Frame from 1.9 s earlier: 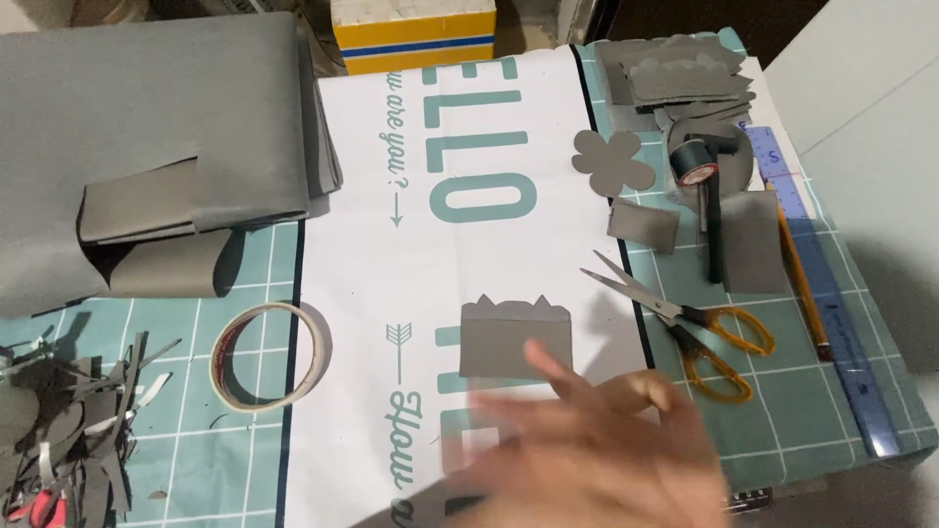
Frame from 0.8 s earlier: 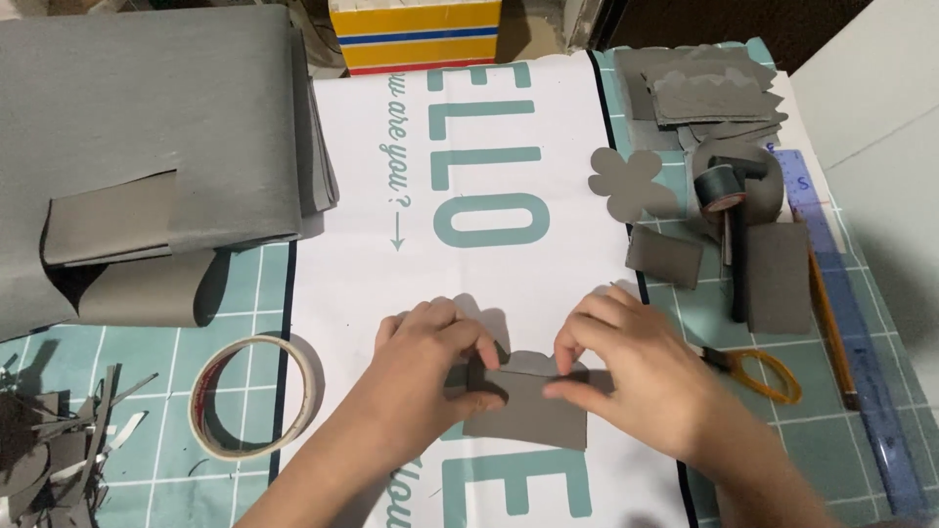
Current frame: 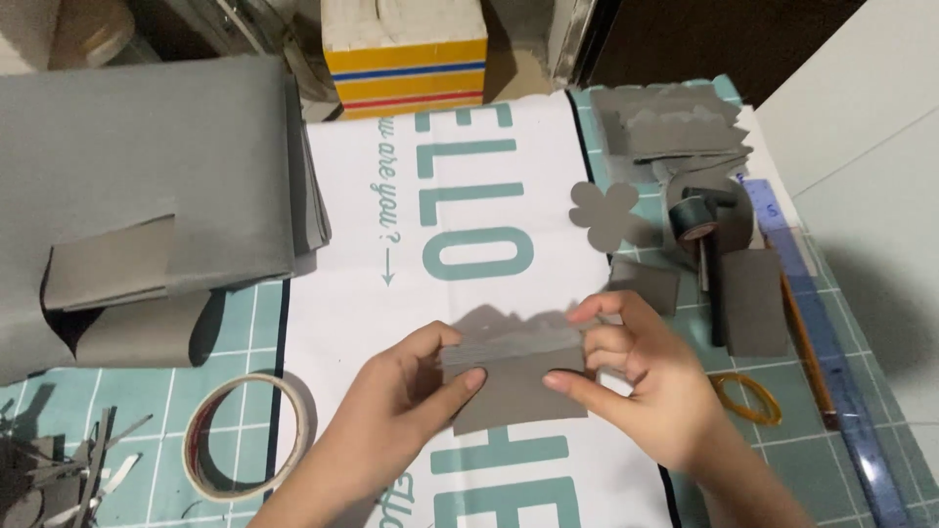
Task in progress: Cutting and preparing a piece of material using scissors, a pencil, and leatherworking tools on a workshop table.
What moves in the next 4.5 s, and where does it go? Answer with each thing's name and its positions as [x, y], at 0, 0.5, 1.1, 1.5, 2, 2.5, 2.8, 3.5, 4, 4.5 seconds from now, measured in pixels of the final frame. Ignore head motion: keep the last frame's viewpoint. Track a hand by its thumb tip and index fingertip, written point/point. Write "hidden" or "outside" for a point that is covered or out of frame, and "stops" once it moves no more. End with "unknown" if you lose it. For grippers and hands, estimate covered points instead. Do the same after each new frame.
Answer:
grey leather pouch with scalloped edge: [516, 377] [499, 360] [503, 362] [501, 365] [502, 363] [491, 365] [492, 371] [488, 373] stops
small black hammer: [713, 260] [713, 260] [746, 239] [741, 207] [753, 202] [728, 222] [731, 217] [769, 199] [724, 219] [714, 264]
left hand: [480, 376]/[475, 372] [447, 385]/[464, 324] [470, 386]/[475, 331] [471, 388]/[473, 329] [471, 386]/[474, 326] [462, 406]/[444, 314] [462, 418]/[450, 323] [453, 417]/[440, 347] [443, 393]/[438, 353] [451, 405]/[467, 349]
right hand: [555, 378]/[576, 351] [680, 285]/[677, 271] [753, 259]/[771, 259] [705, 243]/[733, 263] [716, 251]/[731, 252] [706, 260]/[736, 292] [712, 258]/[736, 292] [768, 235]/[763, 248] [723, 242]/[740, 254] [728, 299]/[747, 294]

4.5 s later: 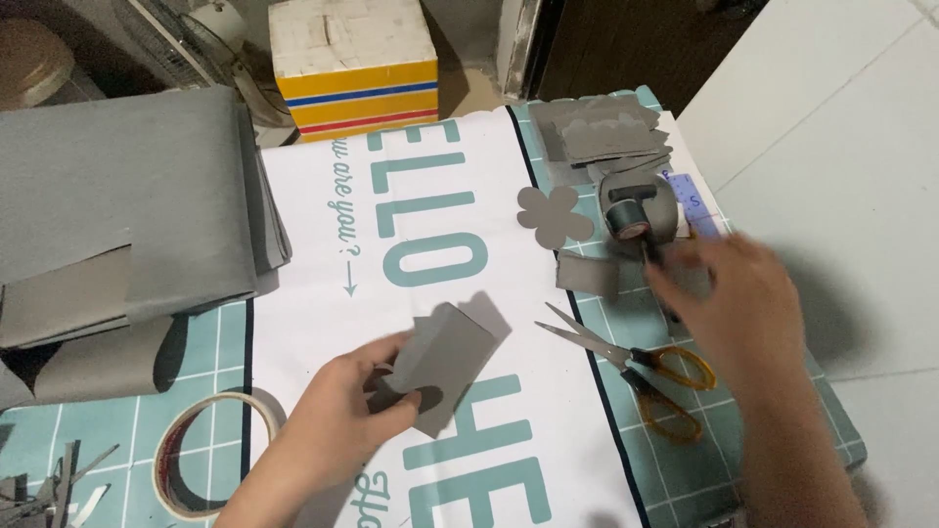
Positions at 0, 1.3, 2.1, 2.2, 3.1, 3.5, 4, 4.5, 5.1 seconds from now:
grey leather pouch with scalloped edge: [442, 367] [435, 429] [430, 434] [430, 433] [422, 431] [414, 437] [407, 452] [436, 412] [463, 435]
orange-handled scissors: [627, 362] [531, 421] [522, 436] [520, 435] [512, 434] [524, 435] [541, 453] [561, 391] [552, 371]
left hand: [416, 400]/[429, 348] [450, 371]/[448, 389] [447, 374]/[430, 404] [447, 374]/[425, 407] [440, 369]/[434, 390] [439, 378]/[442, 385] [442, 391]/[439, 405] [435, 369]/[427, 354] [466, 416]/[465, 415]
right hand: [655, 280]/[672, 275] [515, 452]/[516, 451] [511, 445]/[514, 468] [499, 468]/[511, 472] [497, 470]/[506, 484] [511, 480]/[533, 492] [541, 486]/[578, 503] [508, 473]/[518, 436] [502, 446]/[517, 419]

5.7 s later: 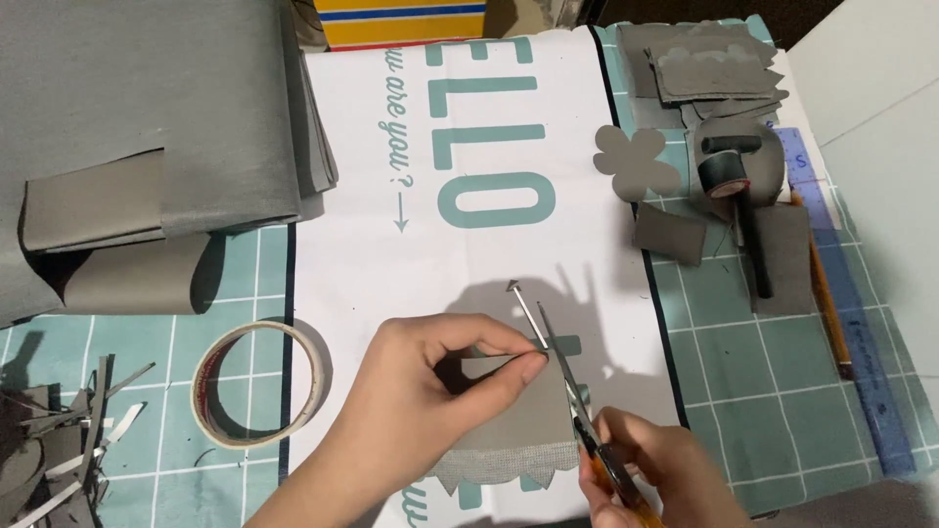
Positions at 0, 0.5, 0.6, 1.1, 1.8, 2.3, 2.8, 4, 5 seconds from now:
grey leather pouch with scalloped edge: [508, 421] [506, 421] [505, 423] [502, 423] [475, 414] [464, 409] [480, 397] [508, 419] [508, 419]
orange-handled scissors: [584, 422] [583, 420] [583, 421] [580, 421] [598, 439] [597, 456] [703, 328] [688, 310] [692, 313]
left hand: [538, 365]/[544, 367] [537, 364]/[541, 367] [536, 366]/[540, 368] [530, 368]/[535, 369] [491, 372]/[493, 347] [481, 369]/[475, 309] [498, 373]/[487, 343] [514, 242]/[502, 225] [542, 318]/[549, 327]
right hand: [604, 492]/[598, 475] [593, 497]/[604, 465] [583, 491]/[604, 463] [580, 486]/[595, 495] [607, 499]/[630, 508] [612, 514]/[636, 520] [704, 381]/[725, 355] [716, 367]/[722, 324] [713, 380]/[725, 327]

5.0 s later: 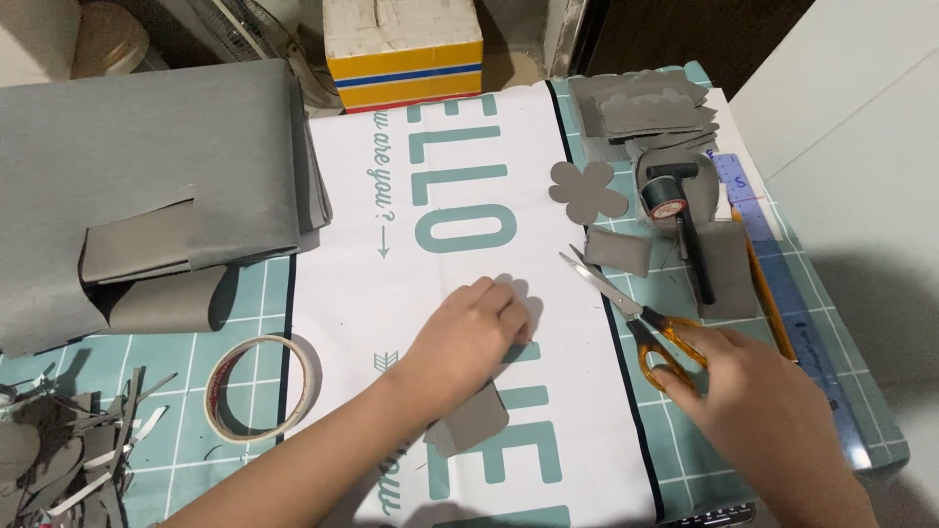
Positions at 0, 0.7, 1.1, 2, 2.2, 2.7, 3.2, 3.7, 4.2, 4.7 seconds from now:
grey leather pouch with scalloped edge: [467, 415] [467, 415] [467, 415] [467, 415] [467, 415] [467, 415] [495, 395] [506, 354] [501, 348] [495, 346]
small black hammer: [688, 232] [688, 232] [688, 232] [688, 232] [688, 232] [688, 232] [688, 232] [688, 232] [690, 228] [718, 199]
left hand: [506, 325]/[511, 333] [517, 345]/[533, 342] [518, 338]/[517, 345] [60, 502]/[49, 485] [61, 497]/[41, 503] [442, 401]/[406, 334] [498, 379]/[513, 352] [504, 346]/[509, 314] [478, 302]/[478, 291] [487, 309]/[492, 302]
right hand: [658, 374]/[671, 329] [657, 372]/[674, 327] [656, 371]/[673, 329] [651, 351]/[667, 332] [658, 353]/[668, 338] [668, 356]/[674, 343] [582, 390]/[578, 346] [638, 303]/[639, 288] [671, 248]/[703, 238] [726, 226]/[740, 237]

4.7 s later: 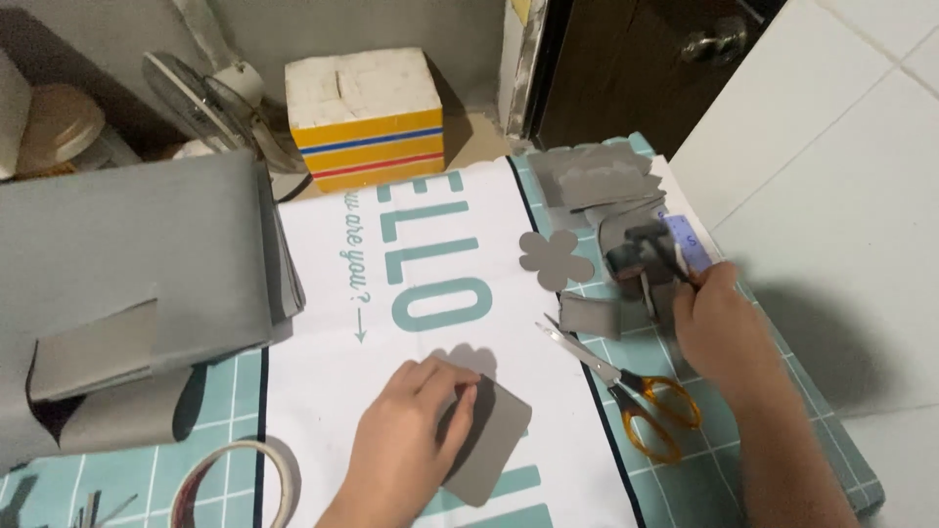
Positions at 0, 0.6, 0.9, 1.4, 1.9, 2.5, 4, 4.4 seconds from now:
grey leather pouch with scalloped edge: [480, 437] [479, 443] [484, 445] [482, 445] [483, 444] [485, 442] [473, 475] [473, 475]
small black hammer: [672, 264] [666, 254] [651, 257] [649, 255] [659, 258] [683, 256] [559, 404] [600, 308]
metal pronged stitching chisel: [648, 298] [648, 298] [648, 298] [648, 298] [648, 298] [648, 298] [512, 422] [421, 369]
left hand: [468, 397]/[472, 388] [464, 397]/[473, 386] [465, 396]/[474, 386] [462, 397]/[470, 389] [463, 397]/[473, 389] [466, 397]/[474, 391] [508, 420]/[497, 453] [454, 409]/[419, 423]
right hand: [683, 292]/[697, 300] [637, 298]/[671, 295] [638, 298]/[663, 310] [642, 298]/[677, 324] [645, 303]/[663, 315] [681, 308]/[698, 315] [546, 463]/[537, 454] [585, 357]/[608, 368]

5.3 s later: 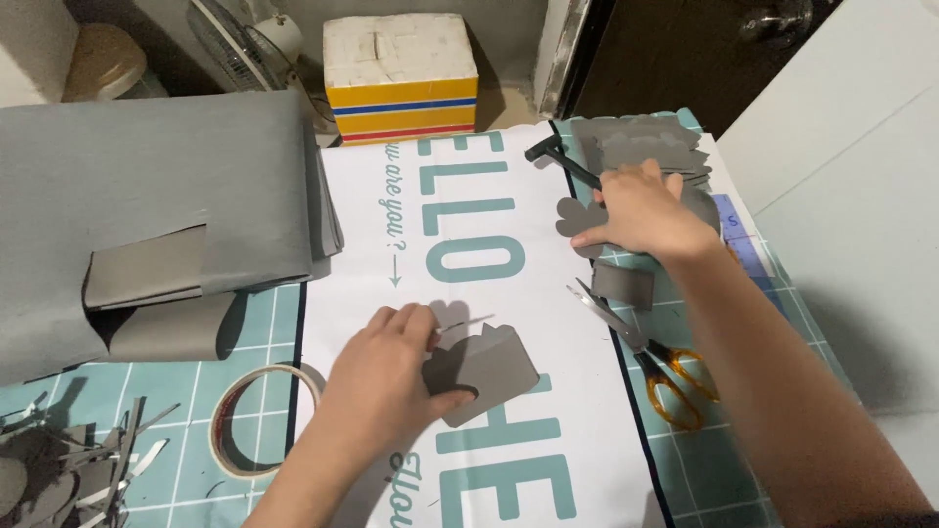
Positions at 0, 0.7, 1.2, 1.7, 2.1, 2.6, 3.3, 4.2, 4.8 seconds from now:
grey leather pouch with scalloped edge: [484, 375] [490, 377] [483, 348] [491, 341] [485, 331] [482, 323] [467, 302] [460, 303] [475, 328]
small black hammer: [580, 173] [556, 179] [547, 174] [526, 216] [514, 243] [537, 222] [565, 201] [539, 218] [544, 210]
metal pronged stitching chisel: [445, 330] [453, 327] [395, 299] [405, 304] [397, 300] [389, 297] [387, 293] [353, 291] [374, 295]
grey flower-shaped leather cutout: [587, 226] [596, 237] [550, 265] [515, 290] [497, 289] [486, 282] [479, 317] [471, 262] [476, 273]
left hand: [469, 403]/[430, 347] [462, 404]/[442, 361] [460, 343]/[399, 329] [474, 350]/[407, 335] [469, 333]/[407, 330] [463, 330]/[402, 326] [434, 304]/[401, 320] [427, 306]/[377, 312] [460, 324]/[397, 318]
right hand: [568, 244]/[603, 211] [575, 252]/[591, 209] [530, 278]/[568, 239] [502, 292]/[546, 279] [509, 274]/[523, 288] [515, 282]/[544, 271] [502, 290]/[561, 276] [527, 302]/[557, 283] [527, 295]/[554, 270]

